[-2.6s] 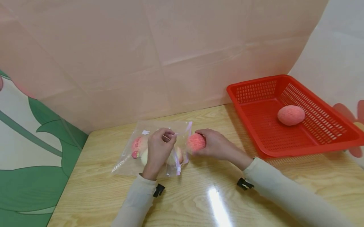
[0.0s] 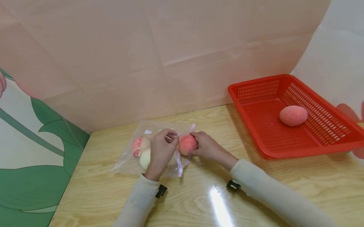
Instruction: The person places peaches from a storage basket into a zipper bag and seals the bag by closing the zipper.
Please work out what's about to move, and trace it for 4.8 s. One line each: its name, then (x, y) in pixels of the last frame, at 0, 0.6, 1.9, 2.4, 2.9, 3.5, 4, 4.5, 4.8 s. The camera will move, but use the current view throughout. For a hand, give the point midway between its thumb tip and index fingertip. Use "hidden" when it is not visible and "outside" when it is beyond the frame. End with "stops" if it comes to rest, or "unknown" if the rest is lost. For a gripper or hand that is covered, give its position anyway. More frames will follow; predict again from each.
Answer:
pink peach: (187, 145) (183, 143) (175, 140) stops
right hand: (196, 144) (192, 142) (190, 143) (198, 146) (206, 145) (216, 140) (218, 144) (217, 150) (220, 151)

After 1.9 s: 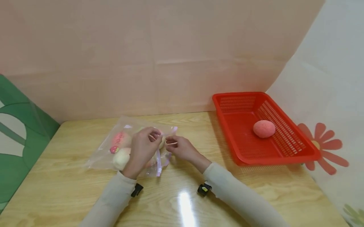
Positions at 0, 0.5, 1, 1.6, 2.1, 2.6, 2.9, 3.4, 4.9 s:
right hand: (172, 143) (180, 147) (188, 147) (197, 143) (199, 146) (198, 152) (201, 153) (209, 150) (252, 129)

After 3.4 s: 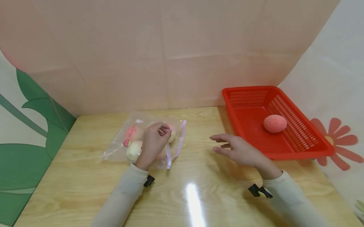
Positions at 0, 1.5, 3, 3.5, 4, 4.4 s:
pink peach: (275, 124) (275, 124) (275, 124) (276, 124) (272, 123) (266, 120)
right hand: (219, 144) (262, 125) (279, 117) (281, 121) (275, 121) (271, 119)

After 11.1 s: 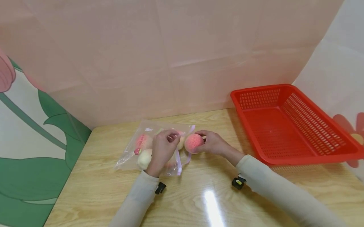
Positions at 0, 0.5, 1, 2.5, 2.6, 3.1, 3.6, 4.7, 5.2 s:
pink peach: (194, 143) (192, 142) (188, 142) (182, 142) (181, 141) (179, 141) (178, 141) (173, 139) (173, 139)
left hand: (186, 136) (185, 136) (186, 136) (182, 133) (181, 133) (181, 132) (181, 132) (192, 152) (181, 152)
right hand: (200, 142) (201, 140) (197, 141) (191, 142) (191, 142) (191, 144) (189, 143) (202, 129) (199, 130)

